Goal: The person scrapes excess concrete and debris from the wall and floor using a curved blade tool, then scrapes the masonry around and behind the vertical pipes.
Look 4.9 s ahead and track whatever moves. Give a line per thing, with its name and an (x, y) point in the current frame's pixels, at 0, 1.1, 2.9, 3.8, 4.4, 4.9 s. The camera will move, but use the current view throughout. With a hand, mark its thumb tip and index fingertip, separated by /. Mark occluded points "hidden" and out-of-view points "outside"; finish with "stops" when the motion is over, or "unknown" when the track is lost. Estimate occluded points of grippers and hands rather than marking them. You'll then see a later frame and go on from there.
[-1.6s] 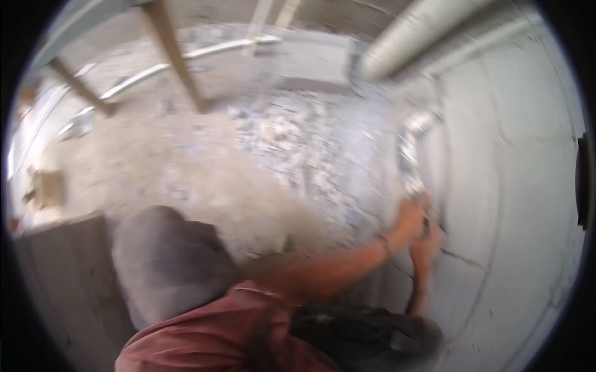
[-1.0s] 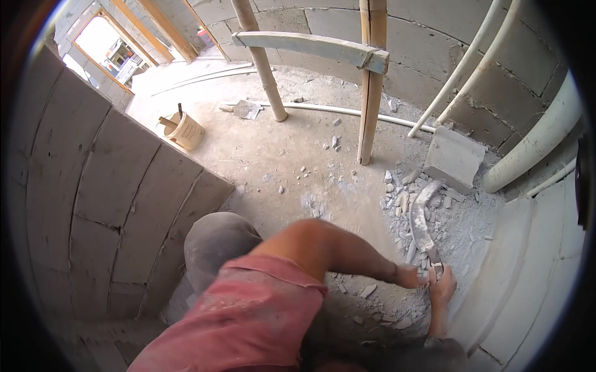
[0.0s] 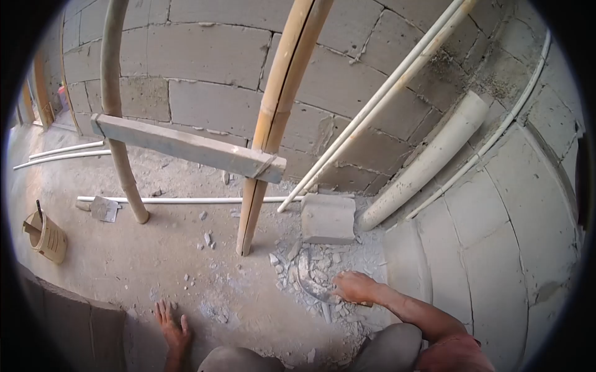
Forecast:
curved sickle blade with handle: (312, 289) (320, 307) (303, 276) (317, 287) (320, 282) (398, 314)
left hand: (186, 318)/(172, 302) (125, 257)/(107, 253) (126, 256)/(110, 252) unknown
right hand: (336, 292)/(339, 283) (292, 291)/(291, 281) (331, 297)/(339, 289) (389, 324)/(390, 322) (339, 313)/(343, 307) (400, 354)/(408, 350)

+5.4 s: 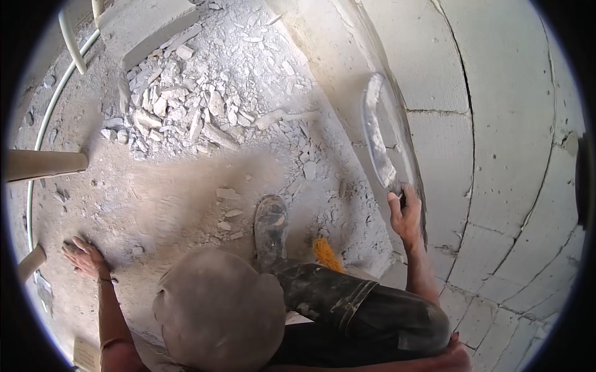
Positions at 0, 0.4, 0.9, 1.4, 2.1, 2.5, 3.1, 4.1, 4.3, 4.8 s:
curved sickle blade with handle: (377, 149) (403, 146) (402, 116) (397, 115) (401, 104) (397, 74) (393, 128) (383, 131) (395, 134) (401, 100)
right hand: (390, 193)/(396, 191) (397, 192)/(395, 192) (403, 163)/(396, 174) (397, 158)/(397, 161) (397, 150)/(394, 162) (391, 124)/(389, 135) (401, 170)/(415, 161) (388, 172)/(400, 166) (392, 178)/(396, 179) (392, 143)/(386, 156)

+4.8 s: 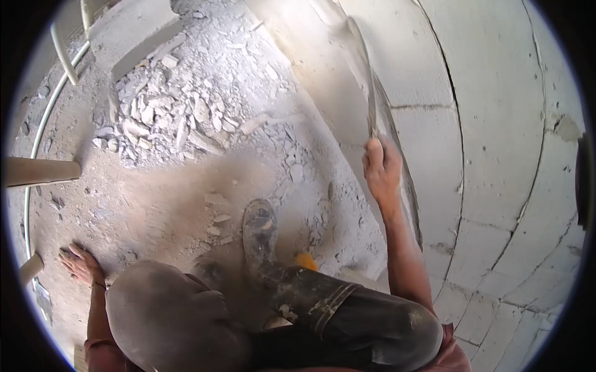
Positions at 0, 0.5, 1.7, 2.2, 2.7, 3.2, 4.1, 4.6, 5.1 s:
curved sickle blade with handle: (370, 93) (373, 116) (366, 187) (348, 137) (350, 137) (363, 163) (361, 157) (363, 158) (315, 148)
left hand: (72, 243)/(59, 250) (71, 243)/(59, 250) (171, 152)/(158, 120) (169, 154)/(158, 123) (173, 155)/(162, 123) (172, 152)/(161, 121) (170, 153)/(160, 122) (174, 155)/(164, 124) (188, 154)/(164, 152)
right hand: (374, 140)/(369, 154) (374, 161)/(375, 168) (384, 227)/(397, 222) (375, 180)/(391, 178) (382, 179)/(395, 173) (391, 200)/(405, 194) (385, 191)/(401, 190) (387, 199)/(401, 198) (361, 215)/(365, 202)

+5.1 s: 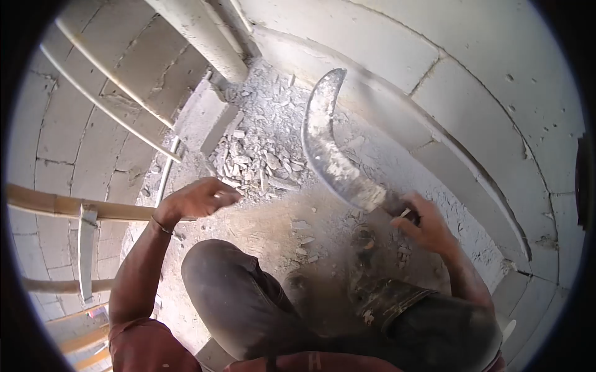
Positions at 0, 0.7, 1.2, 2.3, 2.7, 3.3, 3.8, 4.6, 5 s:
curved sickle blade with handle: (333, 166) (291, 140) (288, 127) (264, 55) (262, 50) (261, 54) (256, 56) (254, 56) (260, 57)
left hand: (238, 191)/(233, 193) (331, 168)/(346, 168) (326, 166)/(345, 168) (215, 228)/(198, 208) stops
right hand: (398, 217)/(405, 203) (344, 192)/(338, 181) (327, 180)/(327, 185) (250, 87)/(261, 90) (248, 83)/(261, 83) (244, 85)/(255, 85) (244, 85)/(255, 88) (237, 89)/(247, 89) (250, 90)/(260, 93)

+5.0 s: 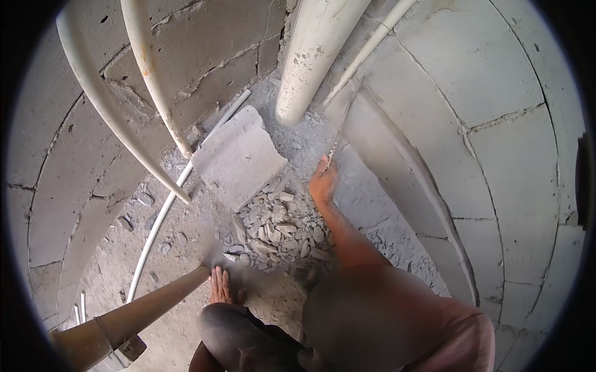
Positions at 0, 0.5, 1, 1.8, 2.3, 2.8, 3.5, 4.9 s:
curved sickle blade with handle: (344, 123) (343, 108) (335, 106) (329, 97) (333, 115) (329, 96) (354, 80) (375, 83)
right hand: (324, 158)/(326, 161) (317, 147)/(321, 147) (309, 137)/(316, 138) (311, 137)/(312, 138) (311, 148)/(310, 151) (309, 137)/(311, 142) (314, 121)/(317, 118) (323, 126)/(320, 130)

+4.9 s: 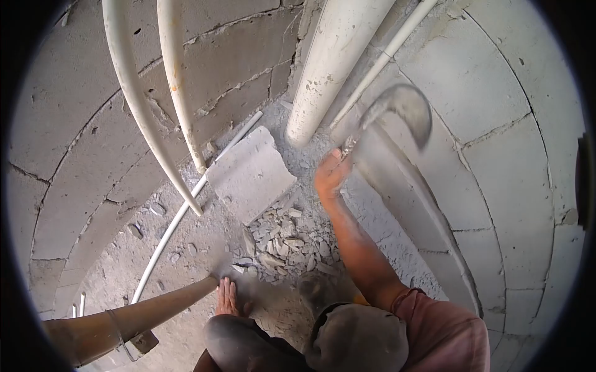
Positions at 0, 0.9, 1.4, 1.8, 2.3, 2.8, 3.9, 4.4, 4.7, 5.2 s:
curved sickle blade with handle: (377, 107) (346, 110) (350, 126) (342, 117) (346, 135) (339, 125) (335, 207) (354, 241) stops
left hand: (250, 304)/(232, 283) (248, 305)/(232, 283) (249, 305)/(232, 283) (248, 304)/(232, 282) (250, 305)/(234, 283) (249, 305)/(233, 283) (250, 300)/(242, 282) (339, 130)/(342, 133) (335, 95)/(343, 109) (333, 123)/(333, 123)
right hand: (331, 147)/(328, 150) (326, 145)/(324, 151) (322, 155)/(323, 158) (320, 155)/(321, 158) (326, 170)/(324, 173) (323, 164)/(323, 166) (355, 243)/(355, 253) (371, 274)/(379, 278) stops

